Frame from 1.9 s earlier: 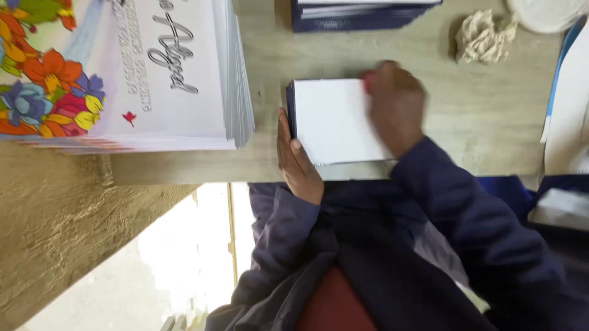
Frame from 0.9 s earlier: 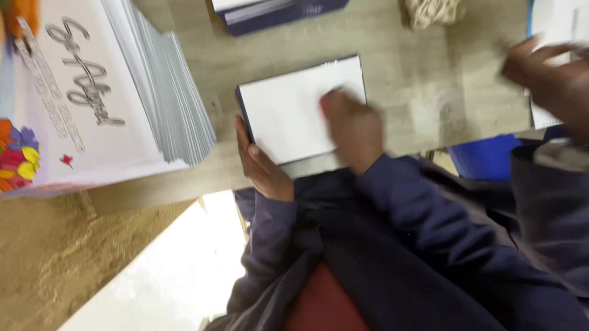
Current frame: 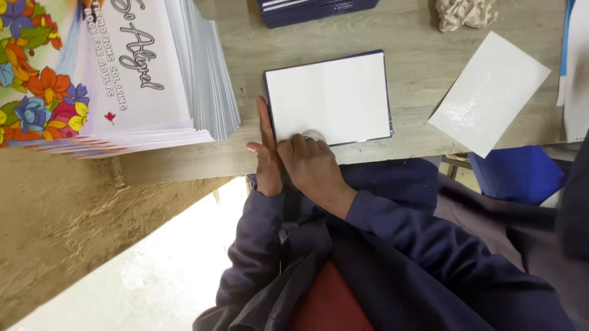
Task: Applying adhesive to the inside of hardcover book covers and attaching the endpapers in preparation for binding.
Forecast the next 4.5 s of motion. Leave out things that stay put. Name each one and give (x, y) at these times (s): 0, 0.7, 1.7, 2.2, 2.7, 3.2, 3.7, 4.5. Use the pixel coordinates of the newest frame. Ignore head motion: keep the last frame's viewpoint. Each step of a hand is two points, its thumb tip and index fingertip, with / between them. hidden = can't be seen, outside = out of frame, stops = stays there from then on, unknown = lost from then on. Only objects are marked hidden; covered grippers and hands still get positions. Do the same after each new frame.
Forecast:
small red and grey cloth: (313, 137) hidden (291, 162) (256, 109) stops
navy hardcover board: (328, 101) (328, 101) (328, 101) (333, 112) (364, 53) outside outside outside
left hand: (246, 140)/(257, 95) (270, 135)/(258, 111) (289, 166)/(291, 144) (259, 134)/(263, 102) (287, 56)/(290, 19) outside outside outside
right hand: (280, 148)/(289, 149) (276, 110)/(274, 103) (305, 189)/(307, 143) (387, 139)/(377, 123) (428, 59)/(433, 31) outside outside outside

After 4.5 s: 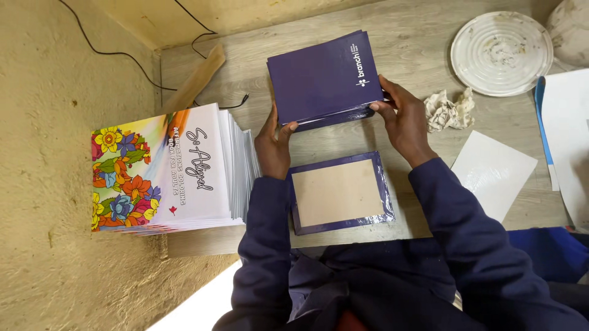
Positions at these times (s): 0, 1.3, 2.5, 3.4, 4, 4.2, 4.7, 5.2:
white endpaper sheet: (491, 175) (491, 175) (466, 177) (394, 237) (349, 203) (350, 200) (345, 202) (341, 199)
left hand: (297, 122)/(276, 100) (473, 270)/(459, 270) (539, 208)/(537, 207) (330, 246)/(328, 255) (288, 200)/(286, 185) (288, 196)/(286, 180) (289, 194)/(287, 177) (292, 194)/(291, 176)
right hand: (372, 102)/(380, 75) (519, 245)/(504, 242) (484, 214)/(482, 214) (459, 223)/(469, 224) (385, 170)/(391, 174) (381, 165)/(389, 170) (380, 169)/(388, 170) (377, 164)/(386, 170)

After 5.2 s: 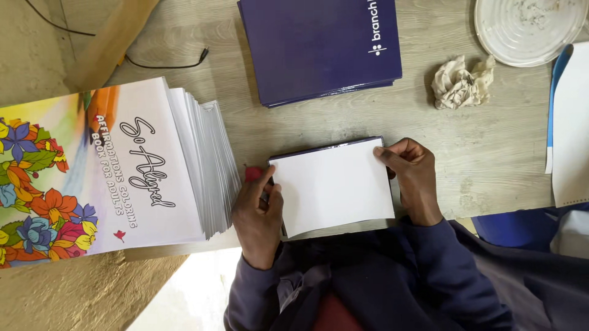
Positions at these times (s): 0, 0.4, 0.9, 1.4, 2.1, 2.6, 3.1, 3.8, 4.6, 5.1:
small red and grey cloth: (254, 175) (254, 175) (254, 175) (254, 175) (254, 175) (254, 175) (254, 175) (310, 197) (381, 226) (379, 194)
left hand: (274, 189)/(273, 168) (275, 191)/(271, 170) (275, 190)/(271, 169) (275, 188)/(272, 167) (274, 187)/(268, 168) (274, 188)/(268, 168) (267, 188)/(262, 167) (289, 203)/(263, 161) (379, 306)/(379, 277) (374, 189)/(355, 143)
right hand: (375, 149)/(385, 156) (377, 151)/(387, 157) (377, 151)/(388, 157) (373, 148)/(386, 155) (364, 193)/(380, 159) (329, 207)/(349, 153) (341, 197)/(365, 145) (351, 189)/(374, 144) (402, 246)/(383, 237) (375, 205)/(376, 196)

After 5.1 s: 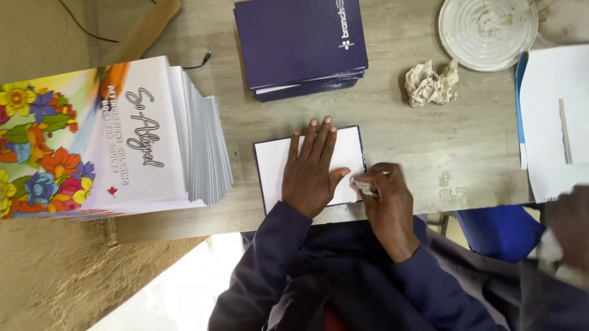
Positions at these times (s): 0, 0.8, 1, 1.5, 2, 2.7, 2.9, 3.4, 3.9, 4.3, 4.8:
small red and grey cloth: (364, 187) (372, 172) (365, 145) (369, 192) (375, 197) (356, 192) (311, 202) (359, 199) (283, 205) (315, 180) (258, 155)
left hand: (352, 169)/(335, 128) (350, 165)/(332, 125) (350, 166)/(333, 127) (348, 163)/(334, 123) (340, 159)/(333, 125) (278, 141)/(260, 116) (276, 140)/(260, 115) (274, 140)/(261, 116) (269, 144)/(258, 117) (240, 204)/(230, 179) (249, 209)/(234, 187)
right hand: (356, 188)/(356, 178) (355, 159)/(371, 159) (350, 149)/(367, 147) (364, 195)/(367, 189) (377, 195)/(378, 194) (348, 202)/(343, 194) (320, 214)/(309, 201) (359, 217)/(343, 207) (288, 226)/(276, 211) (302, 195)/(297, 177) (254, 160)/(251, 161)

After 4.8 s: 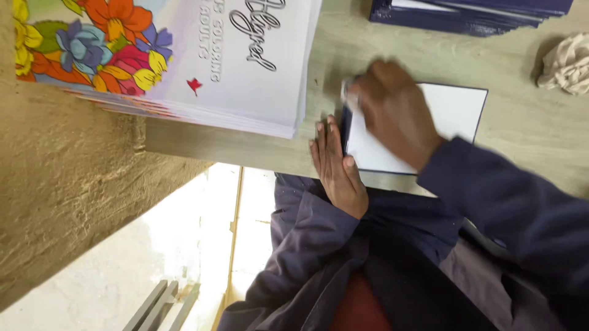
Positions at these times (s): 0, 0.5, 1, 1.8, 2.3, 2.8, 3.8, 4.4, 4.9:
small red and grey cloth: (350, 92) (446, 84) (498, 117) (550, 150) hidden hidden (438, 214) hidden hidden
left hand: (349, 159)/(333, 126) (352, 169)/(337, 113) (415, 117)/(387, 46) (378, 90)/(355, 58) (375, 89)/(363, 58) (373, 88)/(366, 56) (345, 98)/(346, 60) (366, 131)/(358, 95) (368, 132)/(361, 95)
right hand: (357, 98)/(355, 99) (421, 80)/(431, 63) (378, 103)/(384, 97) (520, 149)/(526, 157) (509, 171)/(511, 183) (500, 183)/(499, 192) (377, 185)/(367, 177) (390, 99)/(391, 93) (401, 95)/(402, 79)

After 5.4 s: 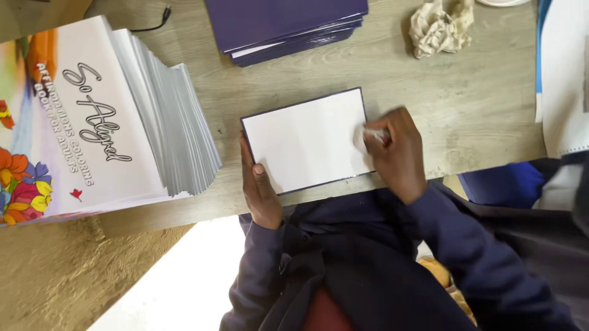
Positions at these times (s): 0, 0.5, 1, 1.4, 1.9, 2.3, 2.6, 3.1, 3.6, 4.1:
small red and grey cloth: (370, 138) (371, 148) (248, 224) (250, 224) (209, 119) stops
navy hardcover board: (308, 142) (308, 142) (308, 142) (308, 142) (314, 152) (314, 159) (327, 69) outside outside outside
white endpaper sheet: (308, 142) (308, 142) (308, 142) (308, 142) (314, 152) (314, 159) (327, 69) outside outside outside
left hand: (254, 165)/(238, 138) (256, 165)/(239, 139) (232, 191)/(231, 147) (226, 182)/(235, 184) (230, 186)/(220, 165) (242, 200)/(247, 169) (257, 146)/(222, 101) (222, 44)/(196, 10) (245, 48)/(196, 9) (253, 55)/(208, 21)
right hand: (364, 130)/(369, 125) (370, 144)/(375, 142) (260, 200)/(255, 191) (292, 207)/(310, 162) (359, 187)/(350, 170) (361, 198)/(369, 181) (414, 126)/(418, 91) (345, 11)/outside (331, 28)/outside (328, 23)/outside

